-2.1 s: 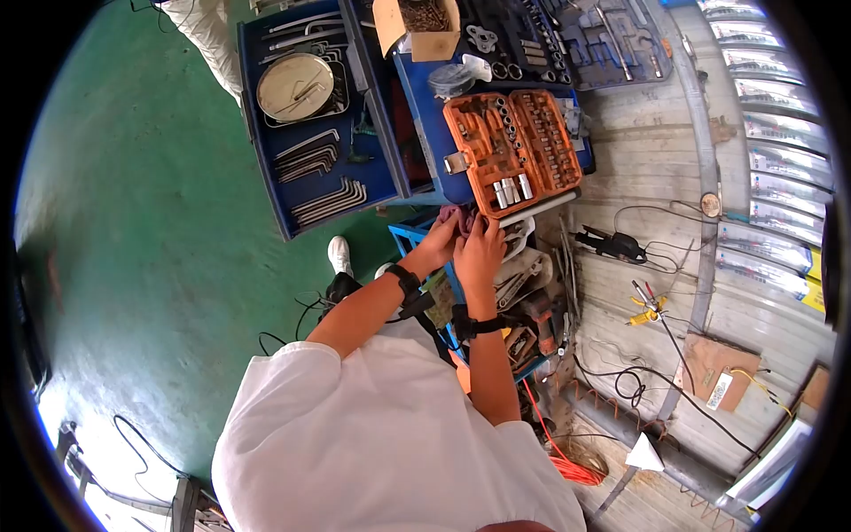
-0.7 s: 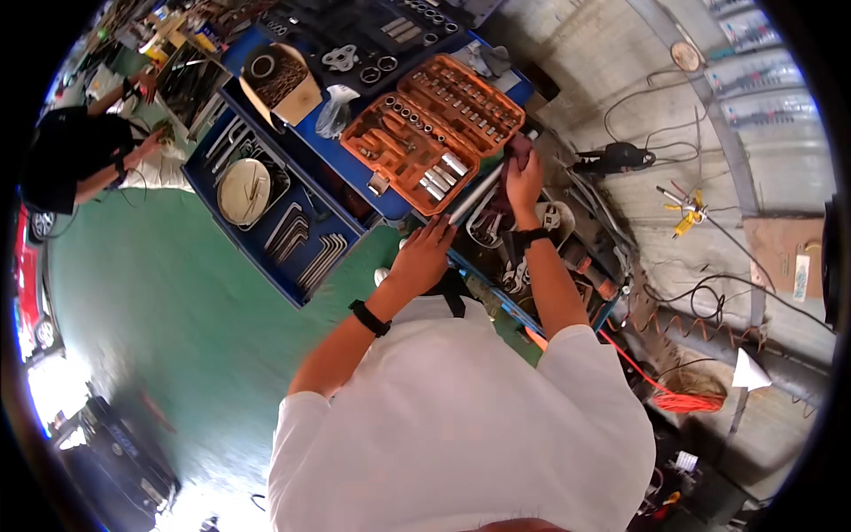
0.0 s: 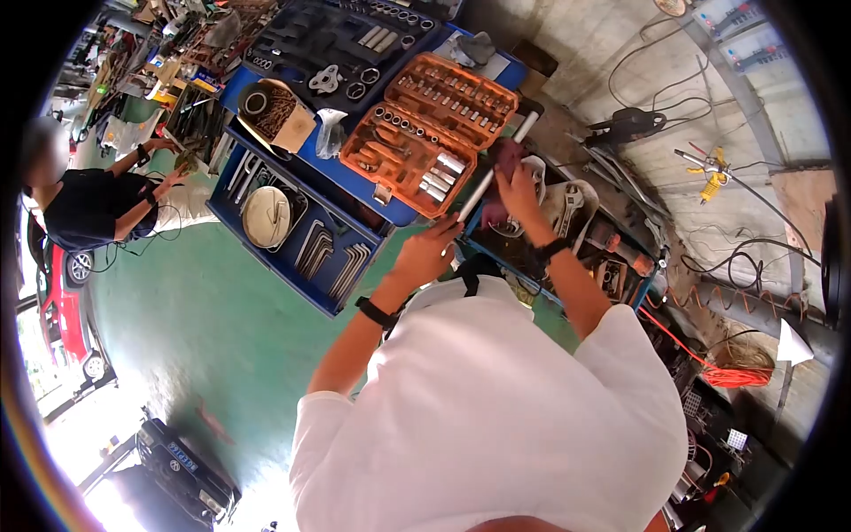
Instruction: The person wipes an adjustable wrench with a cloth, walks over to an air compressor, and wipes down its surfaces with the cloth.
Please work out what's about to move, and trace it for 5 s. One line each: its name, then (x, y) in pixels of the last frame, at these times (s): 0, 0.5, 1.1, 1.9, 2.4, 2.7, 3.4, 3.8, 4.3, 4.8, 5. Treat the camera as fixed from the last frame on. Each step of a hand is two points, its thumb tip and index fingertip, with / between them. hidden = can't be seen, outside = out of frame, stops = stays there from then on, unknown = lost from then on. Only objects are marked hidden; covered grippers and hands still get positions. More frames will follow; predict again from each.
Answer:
maroon cloth: (504, 166) (528, 124) (491, 195) (526, 135) (494, 200) (473, 252) (366, 245) (344, 270) (343, 272) (333, 274) (342, 275)
blue drawer with scissors: (312, 186) (312, 186) (312, 186) (312, 186) (312, 186) (298, 174) (295, 179) (284, 199) (289, 190) (296, 180) (291, 180)
left hand: (451, 249)/(460, 224) (448, 251)/(461, 226) (447, 250)/(458, 225) (443, 241)/(451, 224) (345, 225)/(350, 221) (343, 201)/(334, 211) (344, 216)/(327, 222) (328, 239)/(312, 245) (334, 231)/(316, 237) (324, 223)/(327, 221) (322, 234)/(309, 219)
right hand: (496, 171)/(513, 153) (512, 125)/(526, 124) (481, 176)/(483, 171) (520, 127)/(509, 129) (479, 192)/(489, 177) (466, 262)/(463, 248) (363, 263)/(353, 250) (356, 271)/(340, 257) (359, 270)/(340, 257) (348, 265)/(328, 260) (360, 266)/(339, 263)

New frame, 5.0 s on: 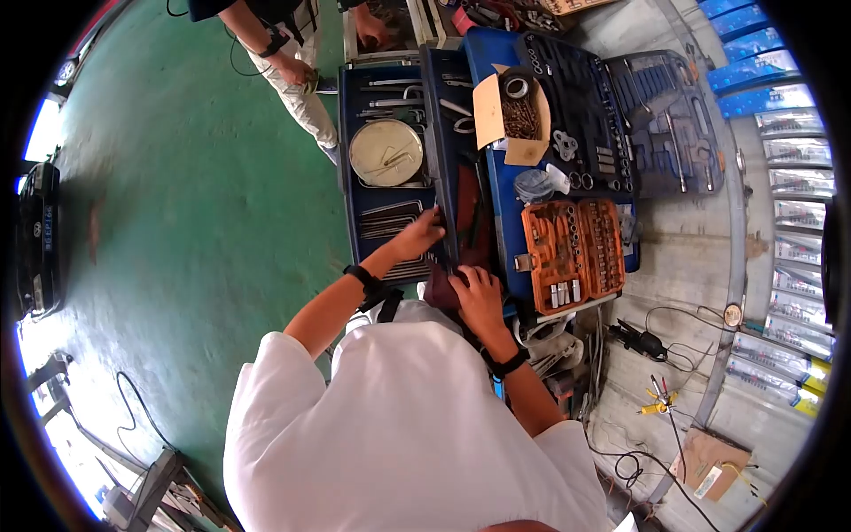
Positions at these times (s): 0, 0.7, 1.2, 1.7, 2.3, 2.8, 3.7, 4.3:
maroon cloth: (444, 287) (457, 287) (345, 214) (343, 234) (343, 246) (336, 203) (345, 270) (338, 232)
round cream metal lid: (387, 153) (387, 153) (387, 153) (388, 153) (398, 167) (411, 224) (399, 226) (401, 227)
left hand: (442, 232)/(436, 205) (450, 273)/(464, 245) (351, 238)/(351, 206) (345, 256)/(340, 217) (344, 270)/(339, 230) (339, 226)/(330, 191) (349, 260)/(348, 251) (342, 219)/(340, 211)
right hand: (465, 295)/(456, 278) (465, 304)/(462, 281) (409, 208)/(419, 199) (407, 171)/(410, 175) (418, 184)/(420, 188) (434, 244)/(439, 244) (436, 240)/(433, 241) (457, 266)/(460, 258)

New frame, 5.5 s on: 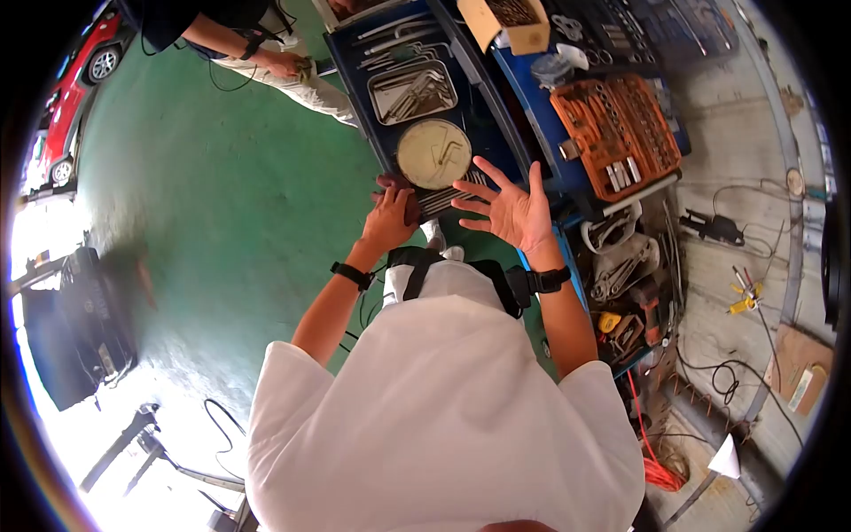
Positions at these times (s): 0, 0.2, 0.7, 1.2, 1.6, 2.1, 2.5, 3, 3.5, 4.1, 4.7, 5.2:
maroon cloth: (402, 199) (404, 201) (475, 252) (476, 195) (425, 222) (430, 218) (425, 226) (466, 364) (526, 443) (570, 468) (599, 463) (596, 469)
left hand: (412, 223)/(410, 190) (416, 223)/(411, 192) (493, 230)/(492, 231) (387, 154)/(386, 136) (378, 162)/(368, 112) (376, 162)/(376, 110) (376, 160)/(379, 112) (459, 278)/(469, 250) (525, 442)/(538, 434) (554, 464)/(556, 467) (599, 456)/(607, 456) (591, 447)/(602, 442)
right hand: (541, 162)/(475, 160) (509, 206)/(472, 210) (464, 264)/(492, 227) (480, 215)/(491, 185) (428, 243)/(431, 221) (420, 244)/(440, 223) (429, 248)/(428, 243) (467, 374)/(471, 368) (507, 451)/(516, 449) (568, 474)/(576, 471) (590, 466)/(599, 465) (594, 471)/(598, 469)

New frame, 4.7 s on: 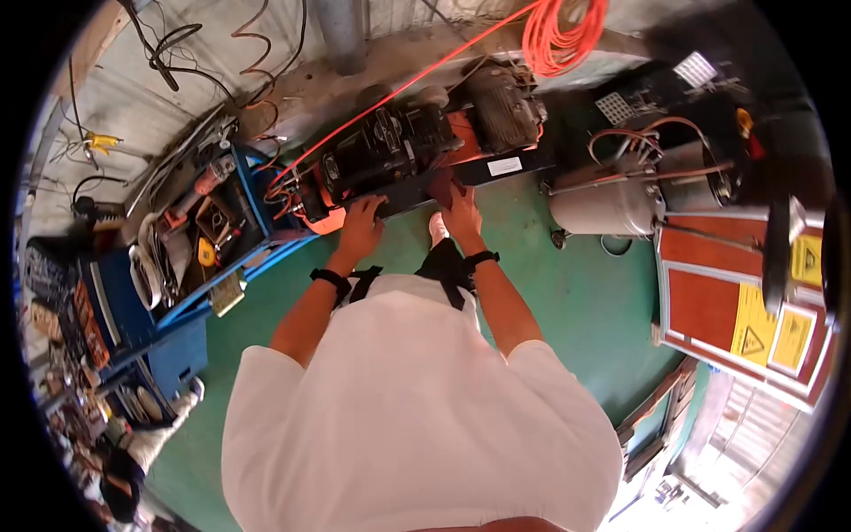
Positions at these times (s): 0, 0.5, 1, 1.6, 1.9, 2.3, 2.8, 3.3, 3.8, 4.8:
maroon cloth: (444, 188) (505, 161) (538, 152) (488, 171) (436, 180) (378, 218) (430, 197) (516, 161) (529, 157) (466, 188)
left hand: (381, 222)/(386, 199) (387, 224)/(382, 201) (389, 227)/(380, 199) (387, 231)/(381, 204) (370, 237)/(365, 213) (360, 251)/(355, 225) (380, 236)/(354, 222) (398, 230)/(351, 225) (386, 231)/(349, 229) (462, 208)/(425, 186)
right hand: (445, 208)/(451, 185) (503, 168)/(508, 155) (531, 151)/(539, 150) (473, 169)/(486, 153) (439, 201)/(443, 173) (405, 228)/(376, 215) (450, 202)/(431, 195) (517, 166)/(516, 149) (533, 173)/(542, 158) (508, 190)/(487, 179)

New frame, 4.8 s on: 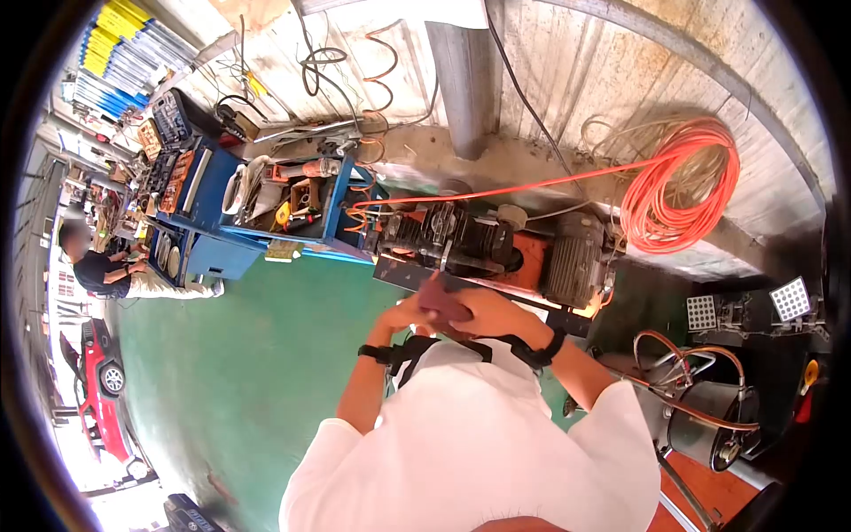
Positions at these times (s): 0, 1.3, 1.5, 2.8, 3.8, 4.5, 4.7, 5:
maroon cloth: (441, 305) (444, 303) (415, 308) (491, 365) (585, 335) (593, 347) (573, 341) (512, 311)
left hand: (432, 318)/(431, 284) (442, 319)/(441, 295) (414, 316)/(407, 297) (485, 374)/(489, 356) (459, 315)/(452, 297) (462, 317)/(457, 296) (461, 312)/(454, 296) (461, 321)/(452, 300)
right hand: (456, 327)/(451, 308) (449, 324)/(444, 287) (420, 317)/(416, 289) (488, 362)/(488, 350) (579, 329)/(581, 331) (588, 334)/(583, 338) (573, 328)/(582, 331) (505, 313)/(510, 313)

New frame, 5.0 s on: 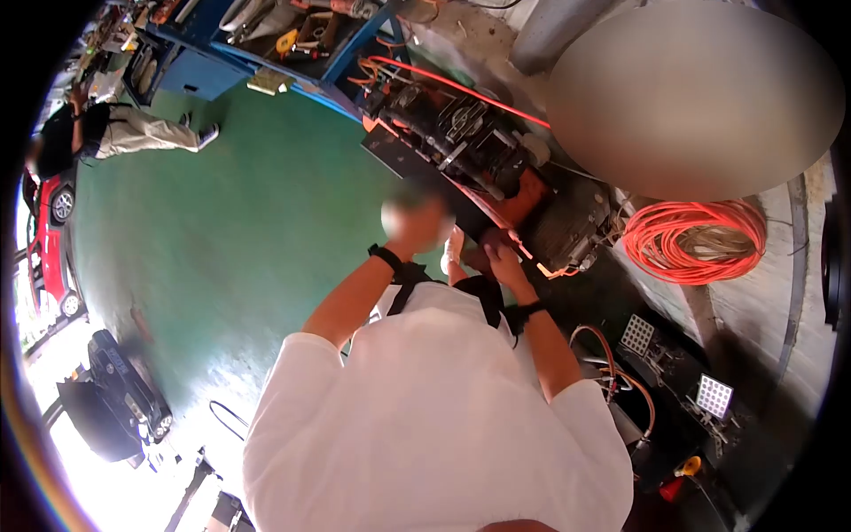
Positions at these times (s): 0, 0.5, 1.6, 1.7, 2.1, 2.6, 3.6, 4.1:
maroon cloth: (493, 247) (424, 191) (393, 164) (391, 159) (366, 144) (413, 192) (434, 189) (418, 172)
left hand: (437, 231)/(436, 205) (405, 237)/(411, 222) (378, 181)/(401, 189) (380, 177)/(393, 176) (353, 188)/(340, 159) (391, 202)/(402, 168) (404, 207)/(409, 187) (389, 176)/(395, 147)
right hand: (486, 246)/(489, 247) (416, 192)/(427, 192) (388, 160)/(403, 156) (382, 159)/(397, 159) (365, 137)/(382, 141) (424, 213)/(434, 209) (454, 219)/(449, 196) (427, 203)/(433, 186)

